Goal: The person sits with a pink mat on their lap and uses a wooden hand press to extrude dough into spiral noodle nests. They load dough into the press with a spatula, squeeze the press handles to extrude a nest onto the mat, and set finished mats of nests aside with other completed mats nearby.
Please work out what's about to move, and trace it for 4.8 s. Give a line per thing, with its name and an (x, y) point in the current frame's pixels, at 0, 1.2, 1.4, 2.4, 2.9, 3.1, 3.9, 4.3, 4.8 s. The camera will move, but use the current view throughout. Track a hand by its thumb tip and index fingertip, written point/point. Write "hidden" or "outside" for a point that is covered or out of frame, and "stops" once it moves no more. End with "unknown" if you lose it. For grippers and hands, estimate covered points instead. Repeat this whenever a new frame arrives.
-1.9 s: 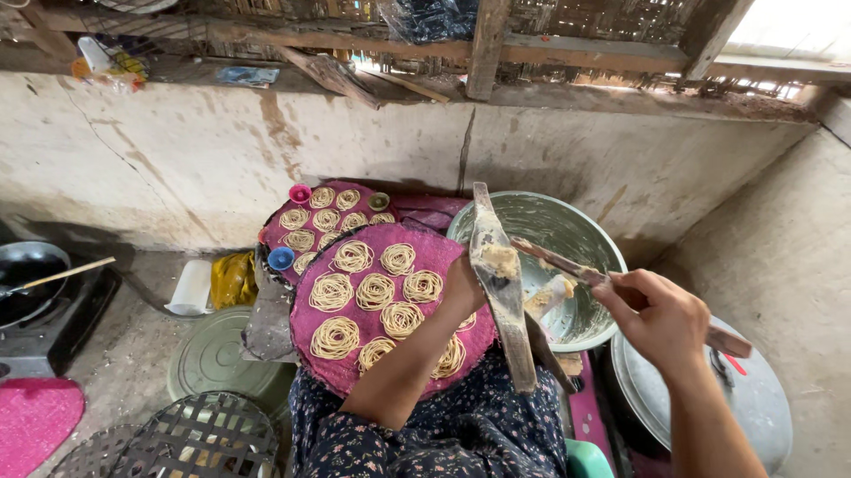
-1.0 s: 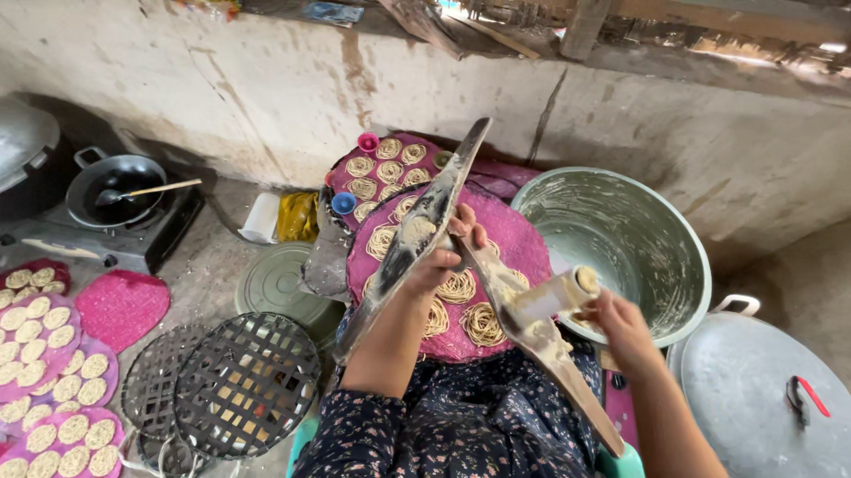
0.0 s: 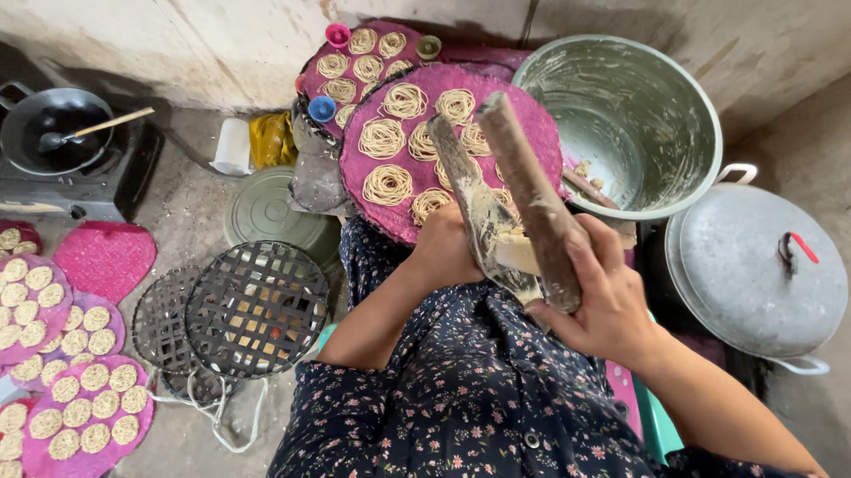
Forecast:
wooden hand press: (516, 232) (275, 285) (286, 277) (298, 279) (296, 284) (295, 289) (330, 285) (334, 280) (455, 191)
pink mat with noodle nests: (445, 153) (449, 188) (441, 185) (436, 194) (445, 169) (442, 156) stops
spiral noodle nest: (455, 106) (455, 106) (455, 106) (455, 106) (455, 106) (455, 106) (487, 153) (500, 149) hidden
left hand: (500, 259)/(504, 225) (319, 246)/(331, 248) (336, 244)/(346, 246) (350, 250)/(358, 251) (356, 259)/(363, 258) (357, 260)/(363, 259) (366, 259)/(371, 255) (369, 249)/(373, 244) (450, 222)/(439, 189)
right hand: (532, 307)/(575, 228) (551, 192)/(542, 194) (529, 247)/(521, 245) (540, 191)/(540, 206) (515, 277)/(513, 284) (527, 291)/(527, 295) (495, 203)/(506, 189) (514, 188)/(518, 179) (567, 194)/(580, 154)

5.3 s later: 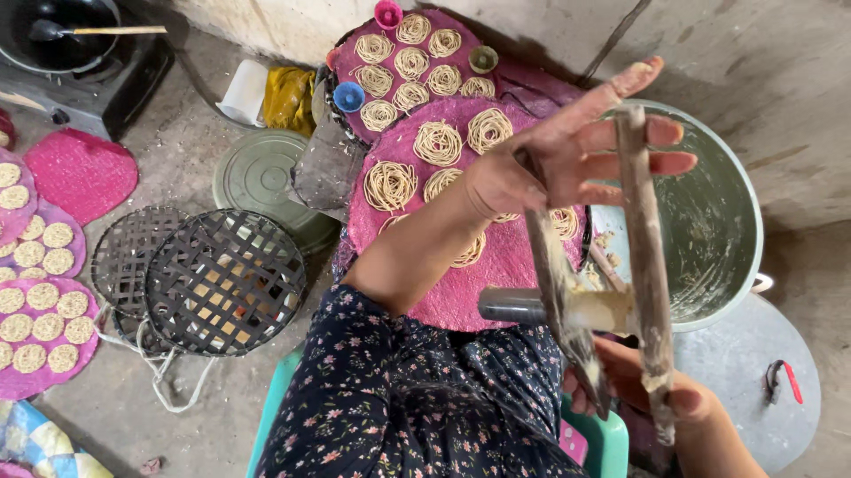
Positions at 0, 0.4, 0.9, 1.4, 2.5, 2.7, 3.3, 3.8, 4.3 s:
wooden hand press: (605, 285) (584, 236) (602, 237) (613, 253) (601, 269) (637, 258) (539, 273) (527, 284) (533, 295)
left hand: (539, 203)/(634, 74) (490, 64)/(539, 89) (488, 49)/(521, 87) (490, 53)/(528, 96) (539, 235)/(532, 246) (553, 248)/(537, 235) (429, 91)/(509, 80) (407, 115)/(476, 107) (399, 113)/(477, 99)
right hand: (700, 398)/(568, 347) (640, 306)/(599, 304) (654, 336)/(625, 319) (662, 360)/(651, 321) (639, 378)/(622, 344) (665, 371)/(643, 346) (600, 352)/(573, 335) (584, 368)/(570, 348) (596, 387)/(590, 362)

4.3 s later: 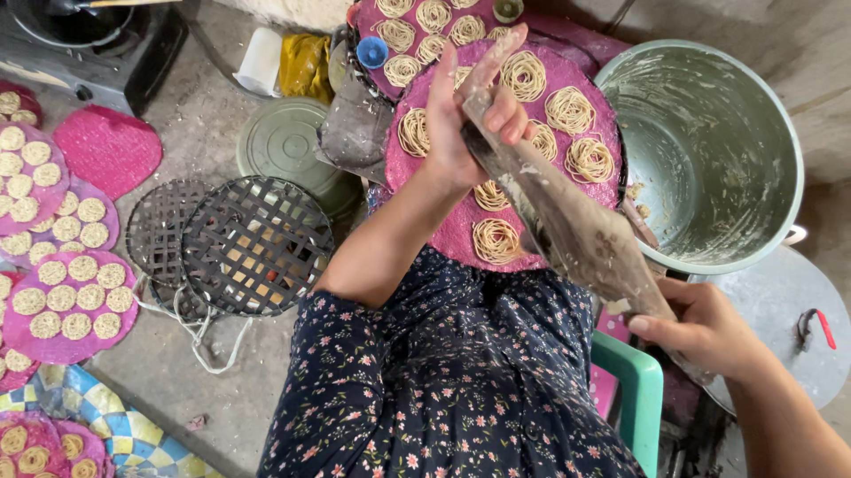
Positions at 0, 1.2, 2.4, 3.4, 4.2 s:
wooden hand press: (574, 232) (552, 235) (685, 299) (666, 340) (673, 279)
pink mat with noodle nests: (503, 154) (503, 154) (496, 152) (507, 141) outside
left hand: (440, 47)/(519, 29) (496, 204)/(506, 216) (382, 171)/(394, 165) (400, 163)/(409, 145) (402, 56)/(391, 35)
right hand: (636, 323)/(627, 303) (595, 323)/(582, 285) (684, 374)/(683, 365) (655, 394)/(659, 376) (607, 305)/(613, 283)

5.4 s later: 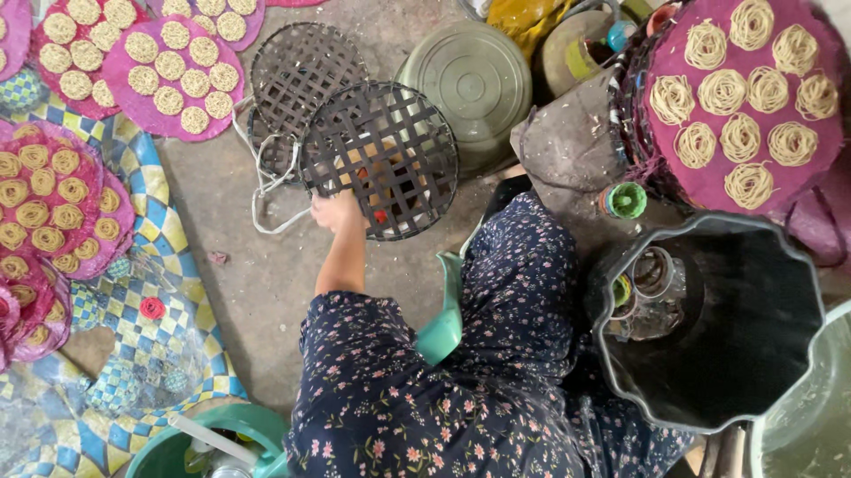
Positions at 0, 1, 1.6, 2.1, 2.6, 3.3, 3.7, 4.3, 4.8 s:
wooden hand press: (725, 454) outside (813, 428) (605, 220) (597, 251) (570, 244) (625, 254) (685, 236) (677, 234)
black woven lattice tray: (379, 159) (510, 86) (656, 300) (669, 305) stops
plain purple-pink mat: (824, 219) (824, 219) (824, 219) (824, 219) (824, 219) (801, 202) (830, 199) outside outside
left hand: (345, 171)/(309, 189) (393, 134)/(405, 128) (605, 231)/(623, 165) (615, 237)/(623, 215) (604, 271)/(613, 236) (569, 229)/(584, 235) (630, 267)/(639, 255) (680, 257)/(687, 247) (747, 254)/(751, 238)
right hand: (669, 412)/(684, 385) outside outside outside outside (805, 212)/outside outside outside outside

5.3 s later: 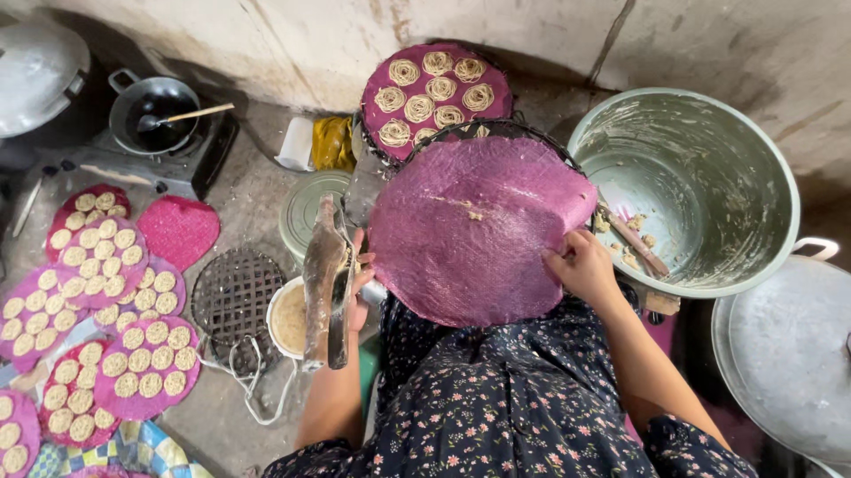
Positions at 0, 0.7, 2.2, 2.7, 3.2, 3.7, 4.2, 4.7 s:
wooden hand press: (328, 276) (342, 253) (434, 262) (417, 240) (412, 237) (406, 233) (386, 234) (417, 238)
plain purple-pink mat: (476, 228) (481, 223) (488, 218) (496, 219) (496, 222) (496, 219) (492, 217) (563, 242)
left hand: (366, 270)/(338, 236) (376, 255)/(363, 233) (446, 267)/(442, 242) (432, 247)/(429, 229) (426, 241)/(425, 228) (424, 240)/(418, 223) (402, 244)/(390, 230) (435, 254)/(428, 233)
right hand: (544, 256)/(562, 255) (554, 177)/(562, 153) (504, 189)/(500, 188) (440, 218)/(437, 177) (448, 260)/(439, 223) (504, 261)/(510, 218) (598, 197)/(601, 196) (673, 259)/(677, 257)

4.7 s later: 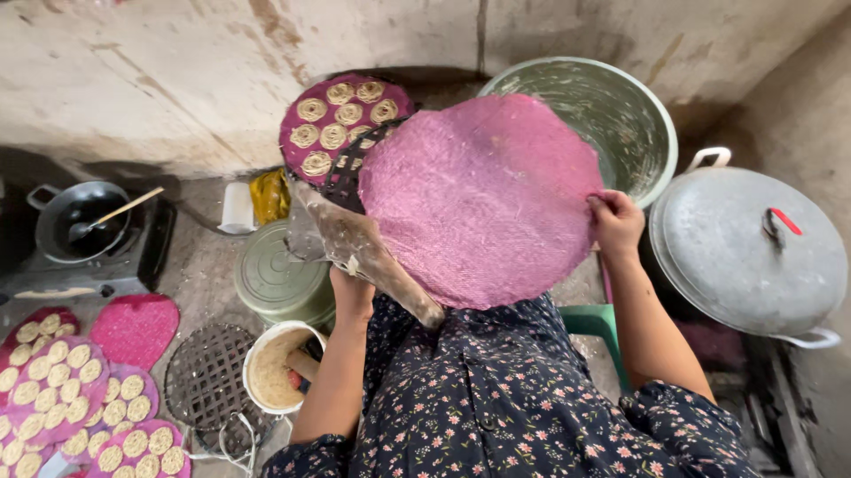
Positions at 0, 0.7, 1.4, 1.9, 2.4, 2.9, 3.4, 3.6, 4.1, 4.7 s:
wooden hand press: (356, 246) (603, 268) (384, 179) (315, 250) (315, 256) (315, 250) (310, 259) (289, 262) (447, 205) (457, 219)
plain purple-pink mat: (479, 202) (671, 263) (512, 153) (433, 205) (434, 203) (430, 202) (431, 209) (431, 208) (417, 199) (417, 199)
left hand: (377, 254)/(365, 239) (605, 299)/(617, 256) (403, 201)/(386, 176) (326, 248)/(320, 238) (329, 255)/(321, 246) (327, 254)/(323, 243) (327, 262)/(319, 252) (310, 264)/(298, 255) (439, 232)/(423, 206) (331, 163)/(364, 132)
right hand: (590, 196)/(593, 194) (667, 301)/(664, 294) (599, 195)/(596, 191) (537, 183)/(540, 181) (536, 174)/(539, 174) (530, 177)/(529, 172) (528, 183)/(533, 178) (534, 178)/(550, 158) (503, 219)/(481, 260) (517, 233)/(518, 258)

